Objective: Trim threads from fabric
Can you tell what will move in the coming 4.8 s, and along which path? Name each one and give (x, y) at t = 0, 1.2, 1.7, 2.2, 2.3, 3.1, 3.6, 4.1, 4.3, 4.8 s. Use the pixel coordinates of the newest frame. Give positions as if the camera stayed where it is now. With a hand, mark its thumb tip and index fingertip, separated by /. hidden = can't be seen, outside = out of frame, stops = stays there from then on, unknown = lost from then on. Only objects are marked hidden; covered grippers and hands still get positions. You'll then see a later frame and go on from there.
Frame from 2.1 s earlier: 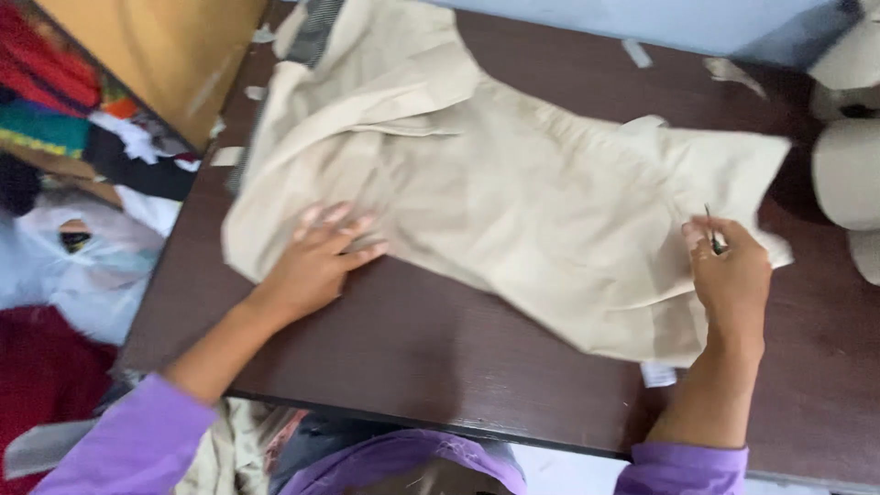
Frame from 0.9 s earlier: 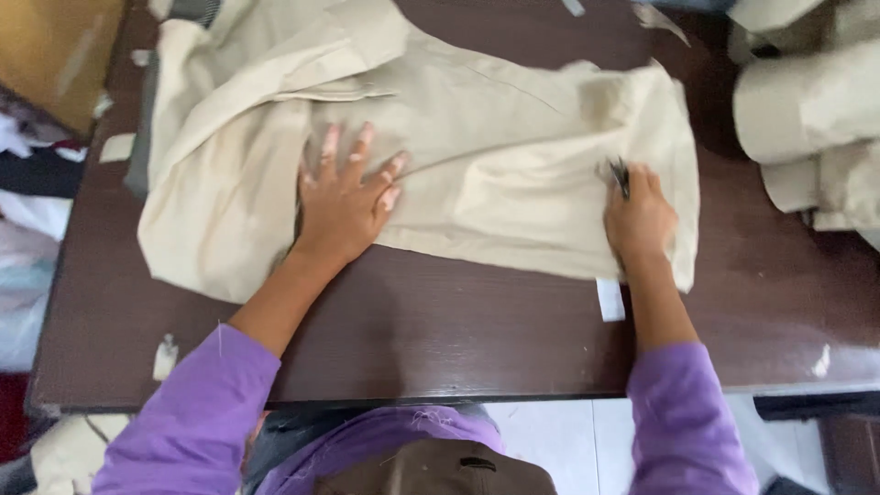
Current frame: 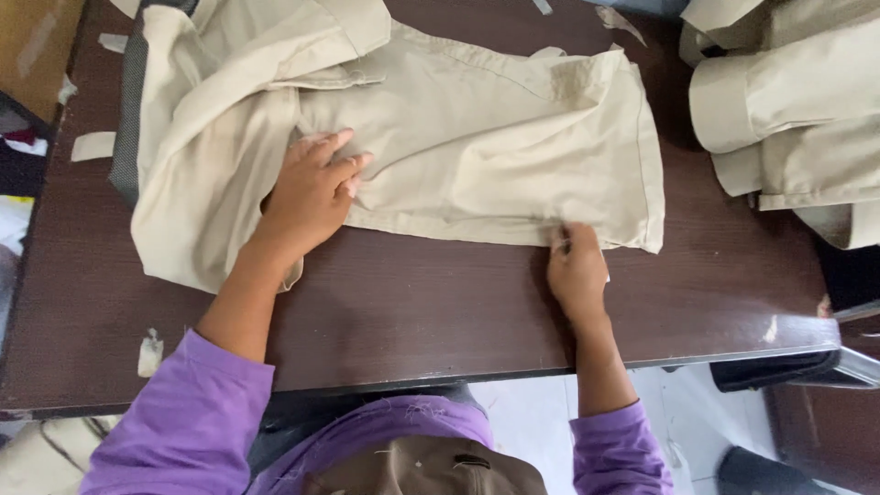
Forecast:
black thread snips: (564, 241) (417, 211) (442, 189) (438, 194) (440, 194) stops
left hand: (355, 183)/(371, 162) (344, 204)/(361, 192) (367, 226)/(357, 241) (363, 222)/(363, 231) (365, 239)/(355, 257) (386, 227)/(380, 232) (401, 268)/(382, 295) (381, 233)/(379, 234) (382, 228)/(377, 238) (389, 224)/(377, 230)
right hand: (557, 243)/(559, 236) (388, 215)/(387, 214) (410, 190)/(403, 198) (411, 199)/(405, 208) (414, 200)/(408, 211) (416, 201)/(412, 210) stops

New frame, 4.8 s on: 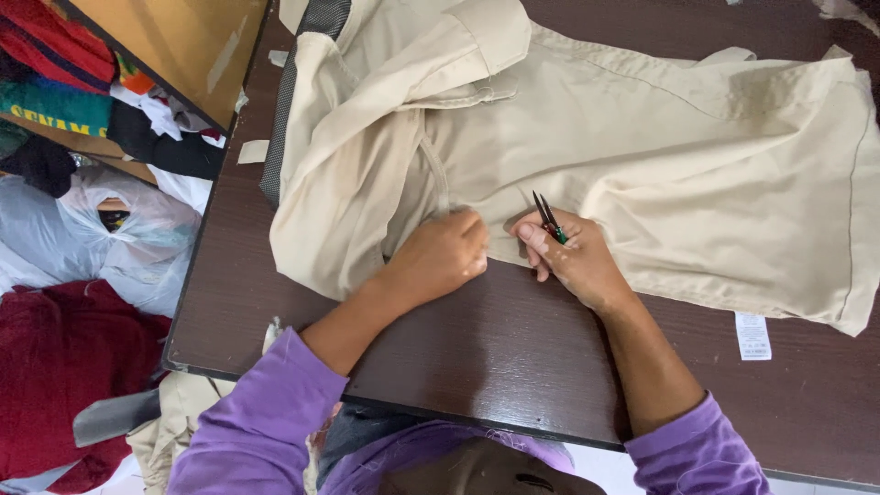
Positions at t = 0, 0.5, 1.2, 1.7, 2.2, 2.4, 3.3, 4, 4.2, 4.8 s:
beige long-sleeved shirt: (514, 138) (513, 140) (518, 146) (535, 163) (522, 135) (529, 101) (544, 70) (600, 70) (616, 58) (648, 61)
black thread snips: (550, 221) (545, 222) (545, 221) (539, 213) (533, 206) (558, 166) (580, 251) (593, 220) (663, 208) (594, 239)
left hand: (484, 245)/(471, 250) (436, 207)/(443, 199) (448, 198)/(453, 187) (465, 207)/(468, 210) (348, 250)/(365, 223) (382, 216)/(393, 184) (401, 105)/(387, 72) (481, 202)/(475, 208) (569, 376)/(548, 366) (434, 196)/(422, 169)
right hand: (521, 227)/(513, 234) (521, 222)/(509, 230) (517, 225)/(509, 230) (583, 187)/(538, 201) (524, 221)/(536, 182) (540, 177)/(560, 142) (548, 258)/(556, 235) (574, 218)/(564, 224) (644, 203)/(629, 207) (576, 227)/(568, 229)

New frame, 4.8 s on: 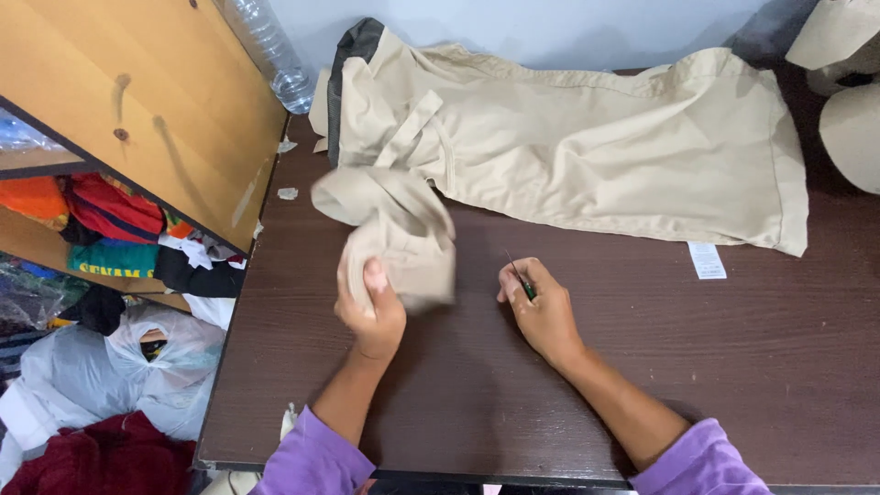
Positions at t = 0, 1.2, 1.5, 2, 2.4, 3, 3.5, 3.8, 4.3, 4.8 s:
beige long-sleeved shirt: (523, 148) (502, 156) (500, 153) (495, 157) (495, 157) (496, 157) (494, 156) (497, 155) (496, 155) (504, 155)
black thread snips: (524, 282) (499, 325) (505, 314) (508, 290) (507, 293) (504, 292) (509, 295) (527, 285) (528, 283) (534, 286)
left hand: (382, 268)/(370, 250) (463, 279)/(482, 269) (454, 274)/(472, 266) (463, 285)/(481, 275) (463, 287)/(481, 277) (468, 292)/(481, 279) (481, 306)/(487, 286) (506, 338)/(504, 305) (467, 285)/(485, 290) (471, 298)/(475, 302)
right hand: (507, 275)/(502, 277) (494, 330)/(480, 315) (482, 320)/(487, 299) (496, 300)/(509, 287) (496, 301)/(507, 288) (494, 299)/(503, 297) (493, 300)/(495, 318) (512, 292)/(512, 309) (507, 287)/(506, 308) (503, 288)/(518, 267)

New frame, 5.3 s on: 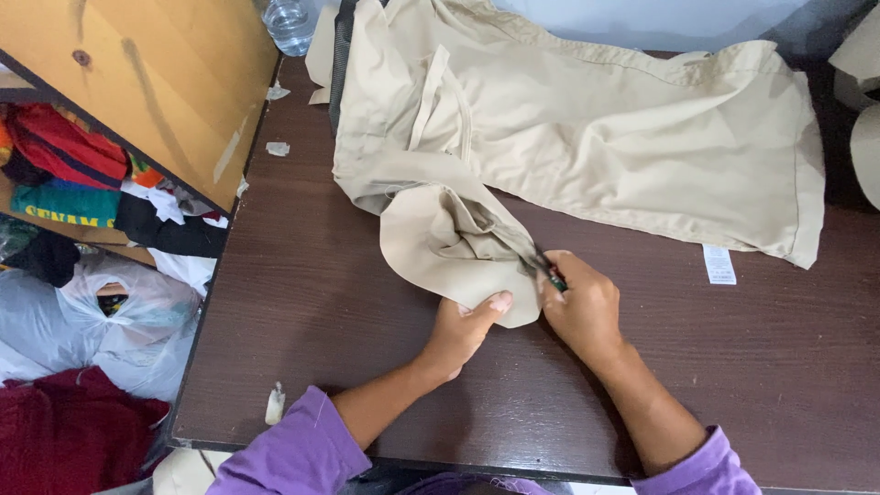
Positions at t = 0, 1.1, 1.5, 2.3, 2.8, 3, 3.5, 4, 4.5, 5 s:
black thread snips: (549, 269) (534, 287) (521, 277) (538, 283) (532, 275) (523, 281) (564, 251) (569, 262) (516, 292) (503, 296)
left hand: (515, 299)/(503, 276) (495, 289)/(474, 261) (484, 278)/(465, 257) (486, 284)/(471, 257) (511, 299)/(501, 270) (510, 297)/(505, 265) (485, 278)/(478, 259) (491, 284)/(468, 256) (489, 286)/(474, 255) (467, 269)/(445, 247)
right hand: (540, 270)/(542, 263) (517, 281)/(514, 269) (505, 284)/(517, 266) (514, 276)/(519, 264) (518, 279)/(531, 258) (518, 291)/(523, 258) (542, 258)/(542, 255) (532, 255)/(536, 252) (512, 291)/(506, 284) (488, 307)/(494, 287)

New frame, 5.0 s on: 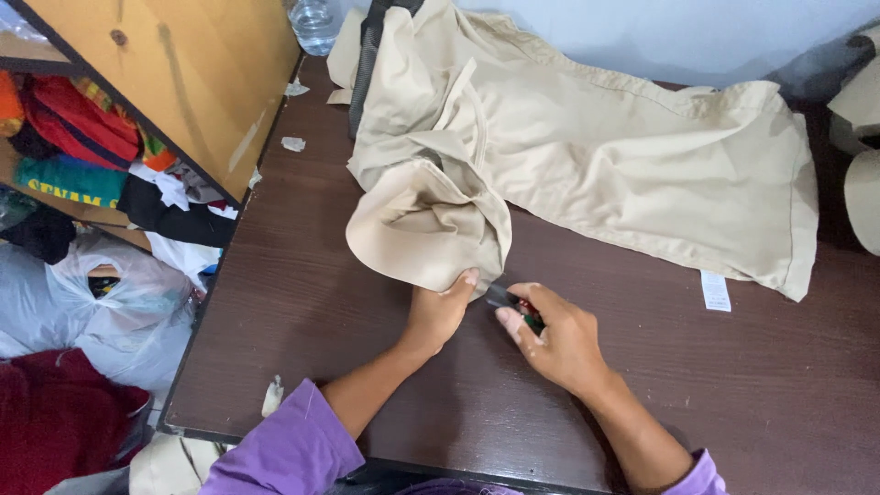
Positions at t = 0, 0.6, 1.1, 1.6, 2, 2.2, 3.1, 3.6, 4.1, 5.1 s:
black thread snips: (516, 305) (526, 289) (525, 289) (546, 304) (544, 315) (532, 327) (523, 335) (555, 304) (536, 299) (547, 291)
left hand: (477, 276)/(457, 254) (489, 281)/(466, 259) (493, 287)/(477, 264) (505, 297)/(496, 271) (509, 302)/(501, 275) (500, 294)/(485, 265) (512, 297)/(497, 273) (507, 298)/(495, 268) (514, 307)/(502, 273) (519, 306)/(500, 288)
right hand: (501, 315)/(508, 295) (514, 296)/(528, 283) (511, 296)/(524, 285) (517, 293)/(526, 280) (521, 312)/(515, 306) (507, 320)/(504, 315) (493, 333)/(492, 322) (523, 294)/(522, 305) (519, 296)/(522, 280) (522, 300)/(516, 302)

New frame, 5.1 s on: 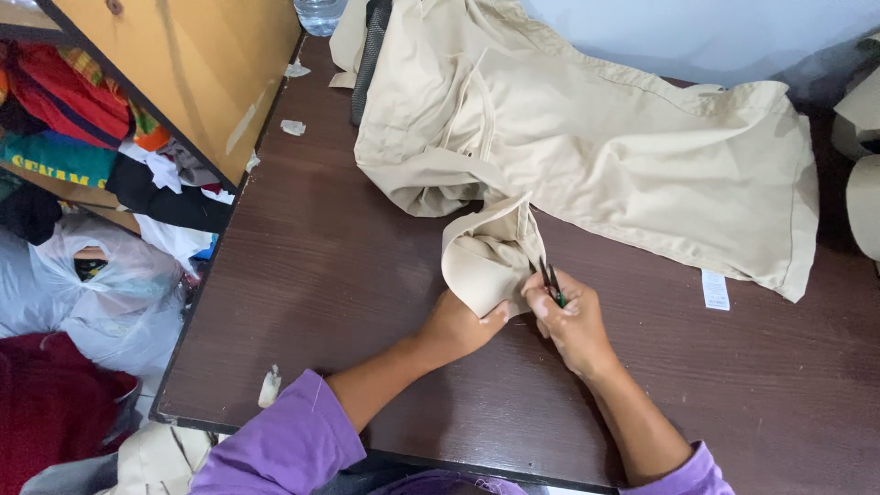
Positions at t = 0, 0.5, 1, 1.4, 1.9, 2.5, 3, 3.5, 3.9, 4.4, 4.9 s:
black thread snips: (553, 285) (530, 316) (529, 288) (531, 289) (545, 293) (548, 276) (537, 283) (539, 281) (540, 281) (546, 277) (539, 280)
left hand: (524, 299)/(504, 280) (503, 286)/(495, 257) (501, 285)/(485, 250) (502, 288)/(489, 252) (514, 293)/(504, 261) (494, 273)/(474, 248) (498, 276)/(482, 247) (491, 276)/(473, 251) stops
right hand: (528, 293)/(521, 295) (505, 321)/(506, 316) (518, 293)/(528, 301) (521, 289)/(530, 300) (521, 286)/(530, 274) (533, 279)/(535, 277) (524, 290)/(531, 284) (529, 290)/(541, 282) (532, 286)/(541, 280) (536, 282)/(544, 278) (532, 287)/(544, 284)

